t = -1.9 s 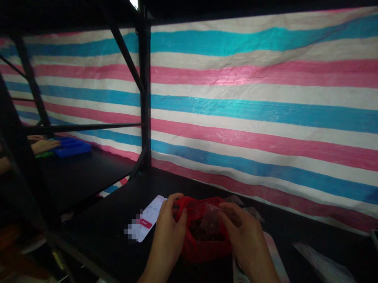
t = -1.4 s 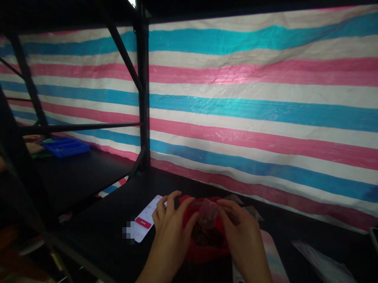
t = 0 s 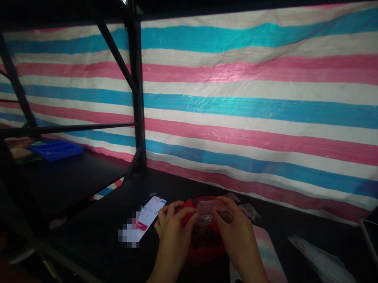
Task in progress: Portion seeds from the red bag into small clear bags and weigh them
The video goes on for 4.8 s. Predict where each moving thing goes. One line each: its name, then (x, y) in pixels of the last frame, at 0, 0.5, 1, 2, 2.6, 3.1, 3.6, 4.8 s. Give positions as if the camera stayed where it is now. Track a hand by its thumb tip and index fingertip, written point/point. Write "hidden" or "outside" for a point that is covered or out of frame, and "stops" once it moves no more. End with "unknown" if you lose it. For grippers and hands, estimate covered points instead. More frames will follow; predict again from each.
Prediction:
small clear zip bag: (206, 212) (313, 248) (300, 247) hidden hidden hidden hidden hidden
small clear zip bag: (251, 210) (251, 210) (251, 210) (203, 206) (211, 222) (209, 213) (204, 208) (204, 211)
left hand: (190, 213)/(194, 211) (174, 202)/(173, 201) (172, 201)/(173, 200) (210, 208)/(211, 211) (204, 220)/(206, 232) (201, 212)/(204, 224) (185, 212)/(193, 203) (193, 214)/(200, 211)
right hand: (213, 209)/(211, 199) (328, 249)/(329, 238) (305, 241)/(301, 242) (201, 211)/(200, 215) (217, 213)/(215, 219) (213, 208)/(218, 202) (206, 210)/(212, 197) (209, 217)/(204, 202)

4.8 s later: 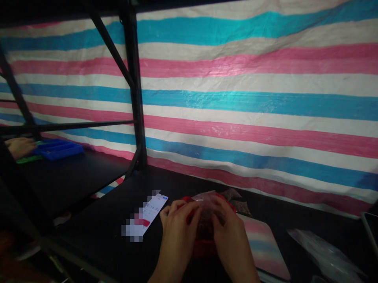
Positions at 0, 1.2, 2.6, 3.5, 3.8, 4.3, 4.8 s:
red plastic bag of seeds: (204, 228) (209, 225) (209, 225) (209, 225) (209, 225) (206, 226) (201, 220)
small clear zip bag: (206, 206) (318, 235) hidden hidden hidden hidden hidden
small clear zip bag: (242, 208) (242, 208) (215, 210) (209, 217) (211, 211) (224, 205) (213, 205)
left hand: (195, 209)/(202, 207) (186, 200)/(186, 197) (213, 206)/(210, 219) (212, 212)/(206, 227) (210, 205)/(204, 219) (190, 204)/(187, 197) (186, 197)/(180, 190)
right hand: (210, 212)/(205, 198) (325, 237)/(312, 222) (226, 201)/(227, 196) (213, 215)/(211, 222) (219, 205)/(216, 205) (222, 203)/(227, 192) (215, 204)/(215, 190)

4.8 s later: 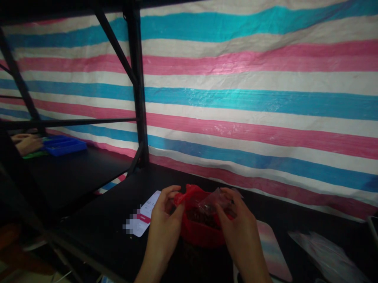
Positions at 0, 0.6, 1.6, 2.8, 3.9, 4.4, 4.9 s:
small clear zip bag: (214, 203) (209, 203) (208, 205) (240, 188) hidden hidden hidden
small clear zip bag: (236, 192) (236, 192) (236, 192) (236, 192) (236, 192) (228, 193) (216, 185)
left hand: (187, 195)/(181, 187) (189, 206)/(195, 205) (190, 208)/(198, 210) (181, 202)/(188, 200) (178, 197)/(181, 194) (181, 200)/(184, 194) (191, 200)/(196, 199)
right hand: (216, 202)/(216, 188) (213, 202)/(213, 188) (218, 199)/(222, 190) (249, 201)/(246, 192) unknown

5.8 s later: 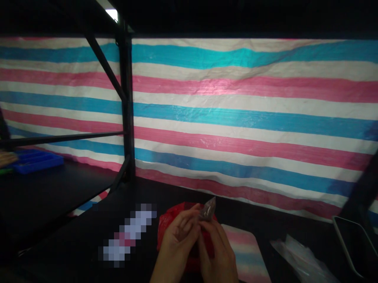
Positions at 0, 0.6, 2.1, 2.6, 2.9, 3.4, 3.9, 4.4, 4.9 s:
small clear zip bag: (207, 211) (198, 215) (196, 221) (201, 225) (192, 227) (190, 227) (194, 224) (197, 224) (196, 222)
left hand: (203, 222)/(198, 212) (201, 225)/(197, 236) (192, 212)/(194, 215) (176, 219)/(185, 207) (173, 230)/(188, 214) (183, 219)/(192, 212) (187, 217)/(192, 206) (188, 221)/(195, 215) (187, 218)/(194, 211)
right hand: (200, 233)/(196, 224) (196, 231)/(194, 236) (210, 218)/(209, 211) (211, 215)/(210, 216) (206, 215)/(206, 219) (206, 216)/(201, 215) (208, 214)/(203, 217) (210, 210)/(207, 216) (211, 211)/(207, 215)

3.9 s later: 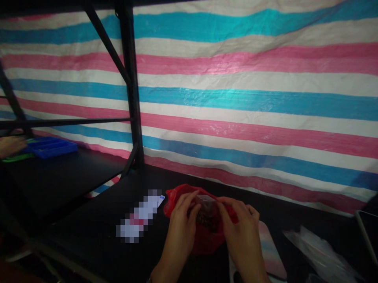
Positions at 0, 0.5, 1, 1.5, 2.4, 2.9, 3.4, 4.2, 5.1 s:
small clear zip bag: (207, 210) (209, 210) (209, 208) (212, 206) (215, 208) (210, 206) (210, 203) (318, 242) hidden
left hand: (197, 203)/(202, 192) (198, 207)/(205, 201) (197, 204)/(204, 198) (205, 205)/(207, 196) (203, 204)/(203, 197) (205, 204)/(198, 190) (204, 206)/(202, 198) (184, 208)/(188, 207) (187, 198)/(181, 190)
right hand: (220, 201)/(214, 203) (223, 197)/(218, 203) (223, 198)/(219, 202) (224, 199)/(220, 201) (227, 200)/(222, 202) (229, 198)/(226, 201) (226, 202)/(225, 193) (343, 237)/(330, 232) (217, 196)/(219, 192)

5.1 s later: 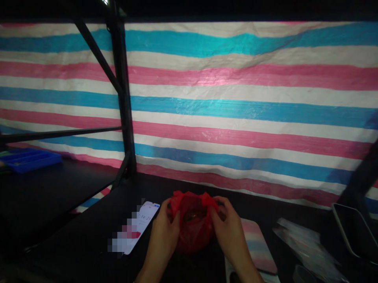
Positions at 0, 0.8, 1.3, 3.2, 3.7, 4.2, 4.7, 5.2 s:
red plastic bag of seeds: (193, 222) (189, 225) (189, 231) (189, 227) stops
empty clear zip bag: hidden hidden hidden (220, 230) (218, 237) (219, 244) (232, 260) (241, 279)
left hand: (182, 205)/(176, 198) (170, 227)/(180, 214) (164, 232)/(172, 208) unknown
right hand: (211, 201)/(212, 197) (212, 225)/(197, 220) (218, 230)/(203, 211) (212, 242)/(209, 214) (224, 240)/(219, 238) (228, 242)/(224, 241) (244, 266)/(240, 264) (303, 276)/(302, 269)

